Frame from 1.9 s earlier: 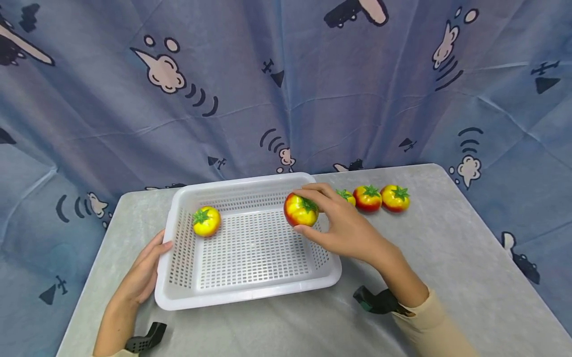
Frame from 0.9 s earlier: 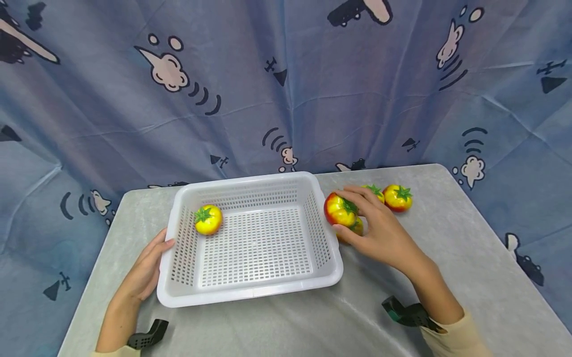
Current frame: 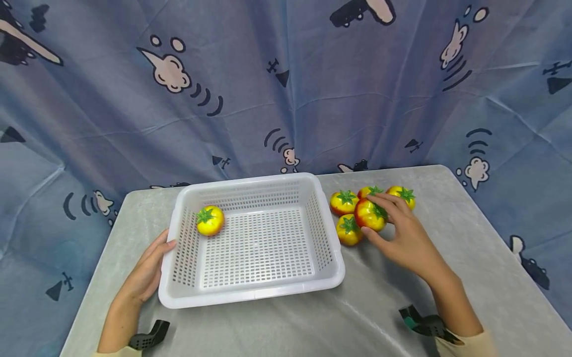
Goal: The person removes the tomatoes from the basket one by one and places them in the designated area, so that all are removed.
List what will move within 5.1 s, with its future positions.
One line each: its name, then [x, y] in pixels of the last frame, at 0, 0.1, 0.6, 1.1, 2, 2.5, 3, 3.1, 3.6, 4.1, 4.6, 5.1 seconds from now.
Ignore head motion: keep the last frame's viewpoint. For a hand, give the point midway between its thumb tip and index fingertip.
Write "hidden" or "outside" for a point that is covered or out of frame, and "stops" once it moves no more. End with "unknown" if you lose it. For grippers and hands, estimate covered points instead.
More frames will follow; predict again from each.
yellow-red tomato: [371, 214] [373, 215] [377, 217] [380, 221] [379, 225] stops
right hand: [373, 213] [376, 214] [380, 216] [385, 220] [383, 225] [382, 225] [382, 225] [381, 225] [381, 223] [381, 219] [373, 215] [361, 211]

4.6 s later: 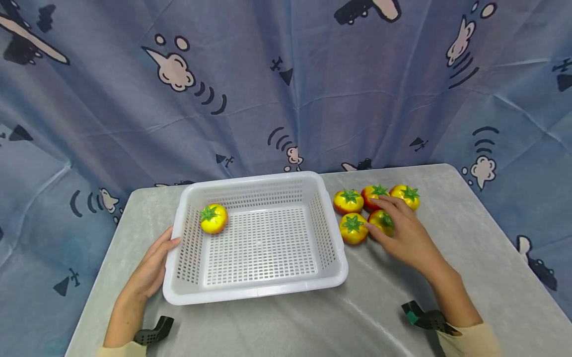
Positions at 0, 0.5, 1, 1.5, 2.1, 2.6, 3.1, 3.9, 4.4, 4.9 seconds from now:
right hand: [377, 214] [365, 210] [351, 206] [330, 201] [304, 201] [282, 200] [258, 204] [230, 215] [223, 218] [219, 220]

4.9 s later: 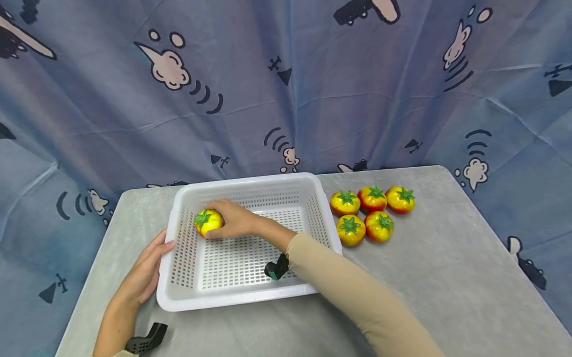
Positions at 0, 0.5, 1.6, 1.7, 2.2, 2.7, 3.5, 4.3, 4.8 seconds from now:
yellow-red tomato: [209, 223] [209, 224] [209, 224] [209, 223] [211, 220] [217, 221] [238, 216] [268, 216] [287, 215]
right hand: [215, 221] [214, 222] [214, 223] [214, 222] [217, 219] [222, 221] [244, 218] [274, 218] [293, 216]

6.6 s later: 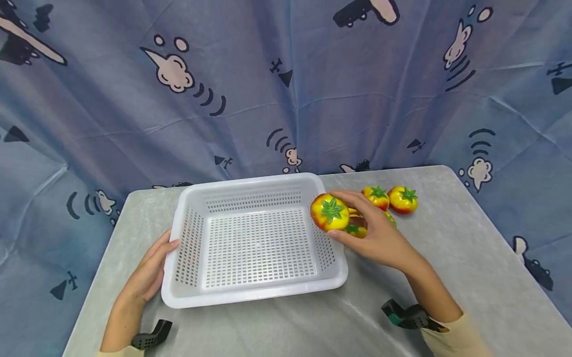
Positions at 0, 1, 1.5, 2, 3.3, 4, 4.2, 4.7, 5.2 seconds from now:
yellow-red tomato: [330, 212] [362, 214] [381, 213] [397, 212] [415, 217] [412, 220] [412, 222] stops
right hand: [338, 212] [371, 212] [388, 210] [406, 209] [424, 213] [421, 216] [420, 218] stops

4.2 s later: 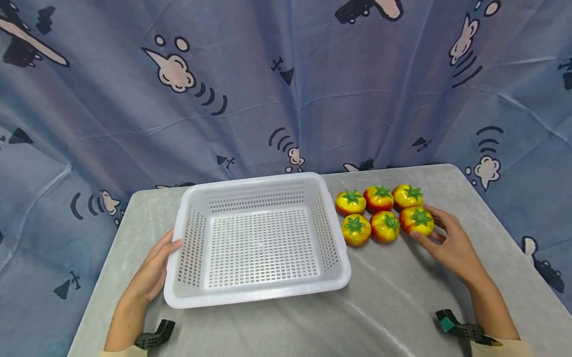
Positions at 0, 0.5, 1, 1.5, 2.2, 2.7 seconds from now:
right hand: [425, 218] [423, 222] [423, 221] [425, 219] [438, 210] [444, 204]

